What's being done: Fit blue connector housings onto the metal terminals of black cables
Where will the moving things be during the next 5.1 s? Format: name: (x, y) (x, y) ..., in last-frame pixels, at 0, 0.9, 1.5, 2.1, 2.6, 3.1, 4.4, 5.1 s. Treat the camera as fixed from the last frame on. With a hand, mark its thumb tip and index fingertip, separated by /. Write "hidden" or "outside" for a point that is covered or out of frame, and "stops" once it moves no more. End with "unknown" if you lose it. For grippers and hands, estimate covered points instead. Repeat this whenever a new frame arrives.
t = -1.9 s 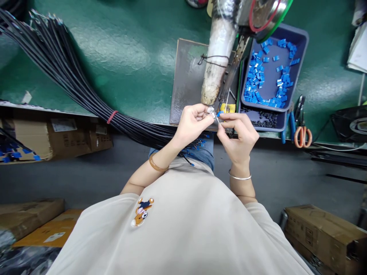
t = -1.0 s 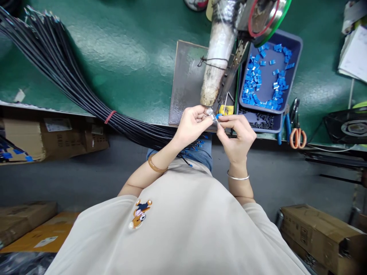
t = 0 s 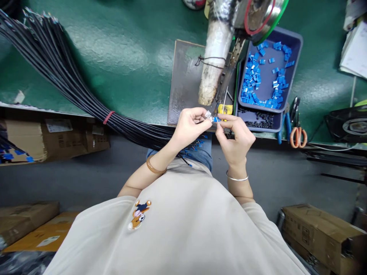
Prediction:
small blue connector housing: (216, 119) (215, 118) (214, 120) (217, 143) (215, 131) (217, 128) (215, 127) (214, 125)
thin silver solder wire: (225, 100) (226, 98) (226, 98) (245, 117) (233, 105) (235, 111) (231, 107) (229, 107)
left hand: (212, 122)/(208, 125) (211, 122)/(209, 122) (212, 123)/(209, 124) (211, 149)/(203, 155) (208, 138)/(206, 138) (209, 136)/(206, 138) (210, 137)/(208, 135) (211, 133)/(209, 133)
right hand: (219, 125)/(217, 128) (218, 126)/(216, 129) (217, 128)/(217, 132) (256, 127)/(246, 130) (219, 128)/(220, 127) (214, 135)/(212, 137) (213, 134)/(213, 136) (218, 134)/(218, 133)

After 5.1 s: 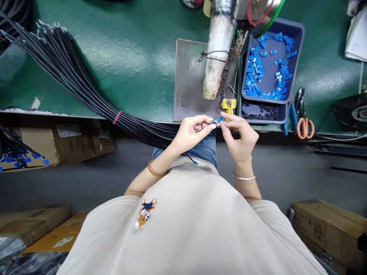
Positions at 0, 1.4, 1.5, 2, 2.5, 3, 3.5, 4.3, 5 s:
small blue connector housing: (220, 119) (219, 112) (219, 112) (220, 110) (222, 107) (221, 109) (222, 108) (220, 111) (221, 123)
left hand: (217, 127)/(214, 127) (218, 119)/(216, 119) (218, 119)/(216, 119) (216, 112)/(216, 117) (219, 109)/(217, 113) (217, 111)/(215, 116) (217, 110)/(216, 114) (216, 114)/(214, 120) (220, 128)/(219, 127)
right hand: (224, 127)/(224, 126) (223, 121)/(225, 122) (224, 121)/(225, 122) (224, 118)/(225, 119) (226, 118)/(225, 119) (225, 117)/(224, 119) (225, 116)/(224, 118) (225, 119)/(223, 121) (221, 126)/(222, 128)

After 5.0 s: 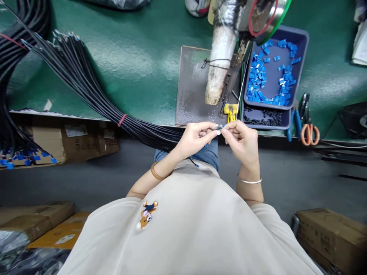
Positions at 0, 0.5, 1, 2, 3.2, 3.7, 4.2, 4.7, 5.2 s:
bundle of black cables with red band: (122, 120) (122, 120) (122, 120) (122, 120) (145, 119) (172, 185) (84, 194) (94, 121) (101, 126)
small blue connector housing: (222, 128) (223, 121) (224, 114) hidden hidden hidden hidden hidden hidden
left hand: (221, 133)/(221, 132) (220, 122)/(217, 128) (223, 115)/(219, 119) (164, 133)/(165, 124) (161, 156)/(158, 147) (139, 181)/(136, 178) (30, 172)/(33, 173) (54, 94)/(73, 80) (118, 125)/(116, 127)
right hand: (222, 130)/(224, 133) (229, 127)/(230, 127) (227, 123)/(227, 125) (272, 132)/(267, 131) (83, 105)/(82, 94) unknown

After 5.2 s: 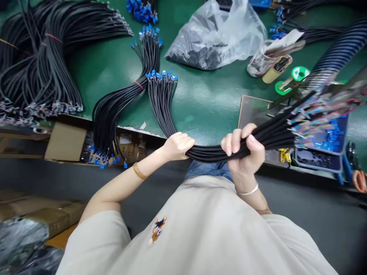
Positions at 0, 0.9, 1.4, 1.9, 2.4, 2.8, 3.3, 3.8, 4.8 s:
left hand: (195, 148)/(190, 148) (224, 158)/(216, 152) (229, 137)/(225, 136) (226, 146)/(227, 135) (226, 146)/(225, 134) (226, 145)/(225, 134) (225, 143)/(225, 135) (225, 144)/(225, 135) (227, 141)/(225, 135)
right hand: (247, 138)/(244, 140) (236, 112)/(227, 112) (225, 141)/(224, 140) (229, 140)/(227, 141) (231, 135)/(230, 141) (232, 137)/(231, 139) (229, 136)/(233, 140) (229, 135)/(231, 141) (228, 135)/(229, 136)

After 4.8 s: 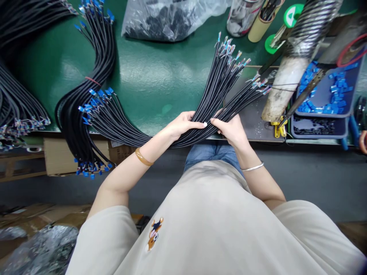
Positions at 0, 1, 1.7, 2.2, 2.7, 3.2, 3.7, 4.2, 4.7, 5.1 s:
left hand: (209, 127)/(208, 120) (208, 126)/(206, 121) (207, 125)/(207, 118) (207, 125)/(204, 119) (207, 124)/(204, 121) (208, 124)/(209, 119) (206, 122)/(208, 114) (206, 122)/(207, 115) (204, 117)/(200, 113) (203, 111)/(201, 111)
right hand: (211, 119)/(213, 120) (210, 114)/(213, 109) (208, 113)/(212, 114) (212, 117)/(212, 114) (211, 114)/(214, 118) (209, 109)/(214, 107) (209, 108)/(212, 102) (207, 106)/(211, 110) (209, 103)/(213, 102) (205, 119)/(218, 90)

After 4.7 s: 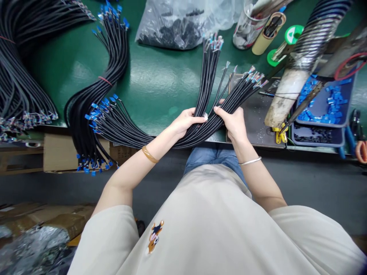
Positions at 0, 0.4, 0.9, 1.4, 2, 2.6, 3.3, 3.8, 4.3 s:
left hand: (210, 120)/(206, 117) (210, 114)/(208, 114) (210, 117)/(210, 113) (209, 116)/(208, 113) (209, 116)/(208, 111) (210, 115)/(210, 111) (211, 116)/(210, 114) (208, 110)/(208, 113) (201, 108)/(200, 111)
right hand: (215, 107)/(218, 106) (212, 122)/(226, 95) (208, 105)/(212, 93) (208, 103)/(215, 103) (211, 102)/(216, 105) (213, 105)/(215, 104) (208, 101)/(210, 102) (211, 105)/(213, 106) (215, 109)/(218, 110)

